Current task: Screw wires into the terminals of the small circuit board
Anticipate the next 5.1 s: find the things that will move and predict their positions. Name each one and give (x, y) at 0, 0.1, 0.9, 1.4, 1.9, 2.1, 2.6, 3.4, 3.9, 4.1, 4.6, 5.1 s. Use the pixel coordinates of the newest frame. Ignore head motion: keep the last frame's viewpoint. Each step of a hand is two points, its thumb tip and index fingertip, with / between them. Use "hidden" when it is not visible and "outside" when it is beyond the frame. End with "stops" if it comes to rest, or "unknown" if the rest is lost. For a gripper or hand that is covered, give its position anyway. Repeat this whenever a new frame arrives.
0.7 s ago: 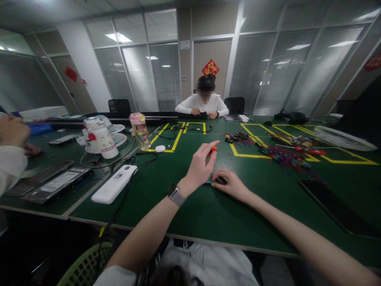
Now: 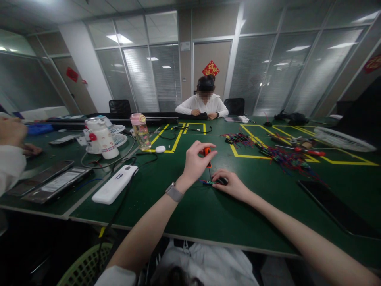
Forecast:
orange and black screwdriver: (208, 160) (207, 161) (199, 158) (211, 162) (211, 162) (213, 160) (207, 158) (213, 158) (226, 163) (209, 159) stops
left hand: (217, 152)/(216, 148) (216, 152)/(214, 149) (202, 148)/(200, 142) (219, 156)/(217, 146) (221, 155)/(220, 149) (216, 151)/(219, 144) (212, 153)/(210, 141) (217, 157)/(218, 143) (227, 164)/(234, 153) (213, 152)/(214, 145) stops

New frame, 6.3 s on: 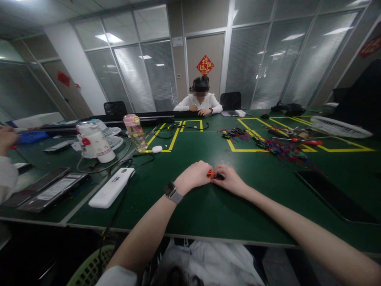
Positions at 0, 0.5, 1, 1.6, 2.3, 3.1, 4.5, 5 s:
orange and black screwdriver: (210, 173) (213, 173) (210, 172) (194, 148) (204, 153) (206, 154) (214, 158) (207, 157)
left hand: (211, 180)/(210, 178) (209, 178)/(211, 176) (211, 180)/(211, 176) (197, 140)/(202, 144) (205, 144)/(207, 143) (207, 146)/(210, 144) (220, 153)/(219, 149) (209, 147)/(212, 138)

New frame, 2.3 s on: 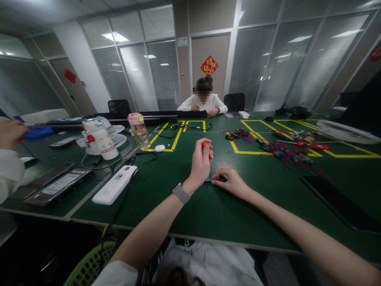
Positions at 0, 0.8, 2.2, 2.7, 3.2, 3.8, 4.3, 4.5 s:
orange and black screwdriver: (208, 153) (209, 155) (218, 159) (210, 157) (208, 157) (213, 158) stops
left hand: (209, 145)/(211, 144) (211, 146)/(215, 145) (225, 154)/(223, 150) (213, 148)/(216, 139) (210, 148)/(213, 134) (216, 151)/(222, 139) (213, 153)/(219, 136) (216, 154)/(215, 139)

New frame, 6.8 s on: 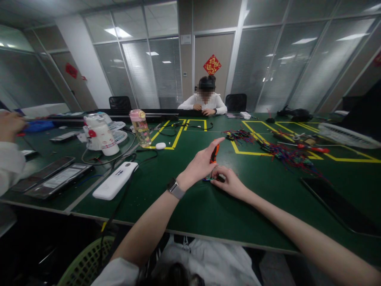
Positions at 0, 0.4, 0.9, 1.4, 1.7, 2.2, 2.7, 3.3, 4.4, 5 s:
orange and black screwdriver: (214, 157) (212, 157) (209, 157) (209, 173) (210, 174) (210, 173) (211, 173) (202, 141) (216, 155) (216, 155)
left hand: (215, 164)/(223, 139) (214, 162)/(217, 136) (210, 160)/(214, 156) (209, 182)/(209, 178) (209, 182)/(209, 180) (209, 182)/(209, 180) (209, 182)/(209, 180) (210, 144)/(214, 149) (223, 158)/(220, 165) (221, 161)/(221, 140)

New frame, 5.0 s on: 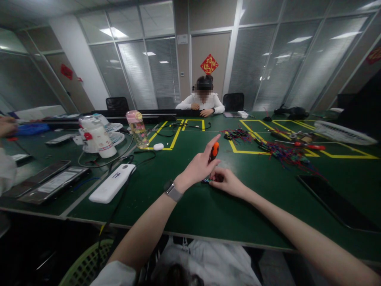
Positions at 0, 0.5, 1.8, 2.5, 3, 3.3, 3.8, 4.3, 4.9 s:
left hand: (218, 161)/(218, 140) (219, 158)/(229, 145) (217, 156)/(228, 147) (214, 152)/(220, 142) (212, 150)/(218, 140) (217, 153)/(218, 144) (215, 150)/(220, 140) (214, 151)/(217, 138) (210, 149)/(209, 136)

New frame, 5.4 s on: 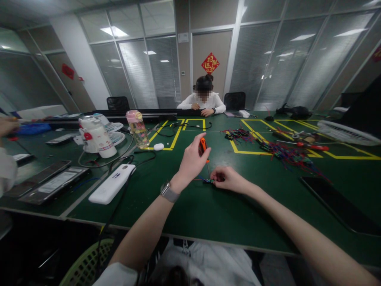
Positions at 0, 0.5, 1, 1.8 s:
orange and black screwdriver: (205, 154) (201, 150) (200, 164) (200, 161)
left hand: (208, 149)/(207, 134) (209, 150)/(211, 139) (208, 168)/(204, 167) (207, 165)/(205, 163)

